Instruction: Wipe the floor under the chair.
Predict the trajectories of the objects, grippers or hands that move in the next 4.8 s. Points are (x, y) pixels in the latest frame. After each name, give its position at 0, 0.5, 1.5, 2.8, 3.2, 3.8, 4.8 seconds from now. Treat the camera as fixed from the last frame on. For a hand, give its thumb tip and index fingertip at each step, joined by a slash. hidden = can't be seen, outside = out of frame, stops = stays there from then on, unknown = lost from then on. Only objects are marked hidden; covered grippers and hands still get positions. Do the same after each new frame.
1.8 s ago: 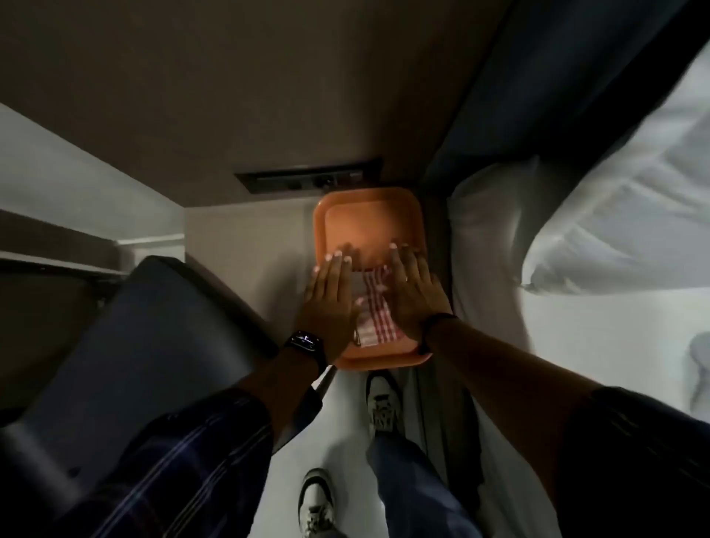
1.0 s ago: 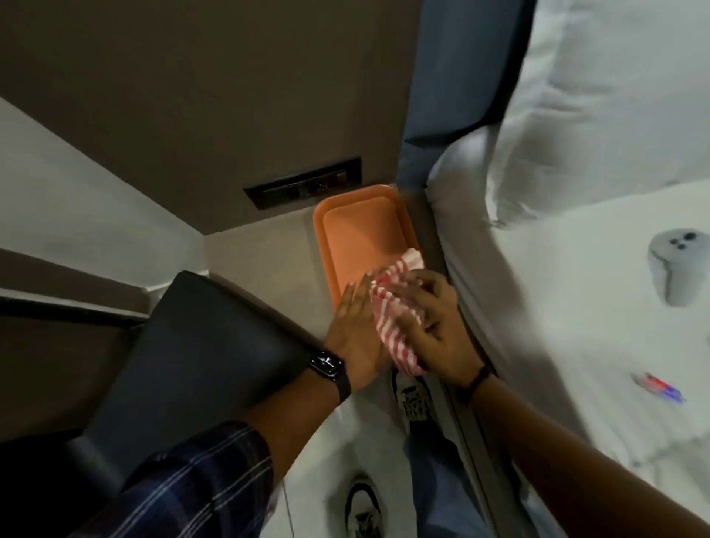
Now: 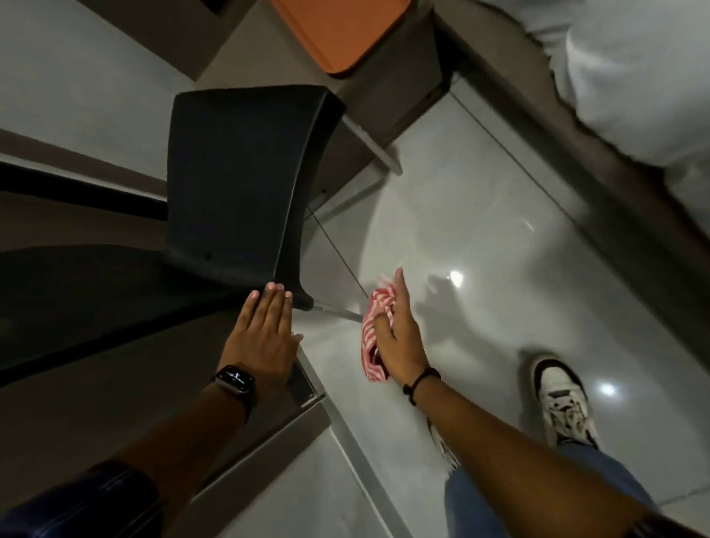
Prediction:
red and white checked cloth: (377, 331) (316, 302) (316, 305) (339, 319) (323, 309) (343, 320) (332, 295)
left hand: (300, 327)/(285, 287) (303, 319)/(299, 285) (296, 311)/(287, 284) (299, 304)/(293, 275) (296, 305)/(299, 274) (292, 305)/(295, 278) (295, 304)/(299, 272)
right hand: (377, 310)/(398, 268) (322, 298)/(310, 291) (318, 299)/(322, 279) (353, 298)/(342, 296) (339, 296)/(328, 286) (358, 308)/(349, 301) (331, 298)/(332, 281)

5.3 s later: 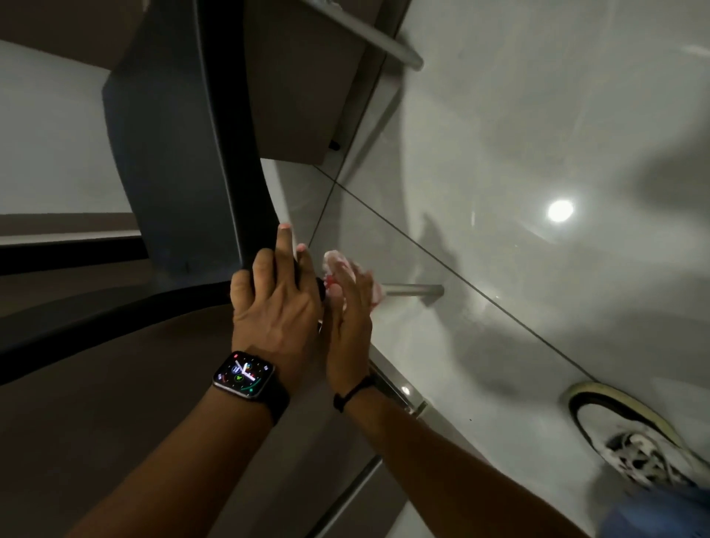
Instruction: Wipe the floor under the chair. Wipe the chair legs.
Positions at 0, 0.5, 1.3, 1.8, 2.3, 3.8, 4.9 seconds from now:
red and white checked cloth: (344, 276) (351, 291) outside outside outside outside outside
left hand: (310, 296)/(299, 238) (296, 312)/(298, 242) outside outside outside outside outside
right hand: (329, 285)/(327, 254) (352, 275)/(356, 265) outside outside outside outside outside

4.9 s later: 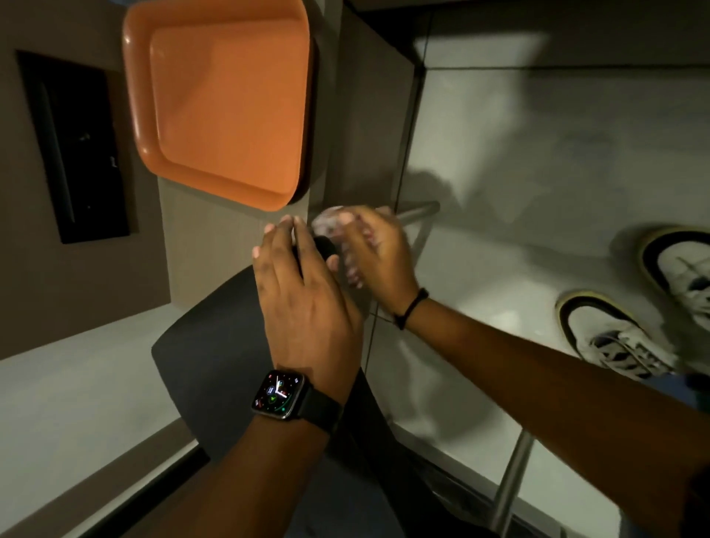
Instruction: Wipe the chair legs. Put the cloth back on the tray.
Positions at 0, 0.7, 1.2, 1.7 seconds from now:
red and white checked cloth: (339, 238) (354, 231) (361, 235) (362, 195)
left hand: (321, 259)/(291, 224) (320, 261)/(289, 225) (320, 263)/(291, 225) (333, 211)/(313, 171)
right hand: (344, 216)/(328, 222) (361, 209)/(357, 208) (372, 207)/(354, 210) (343, 122)/(333, 144)

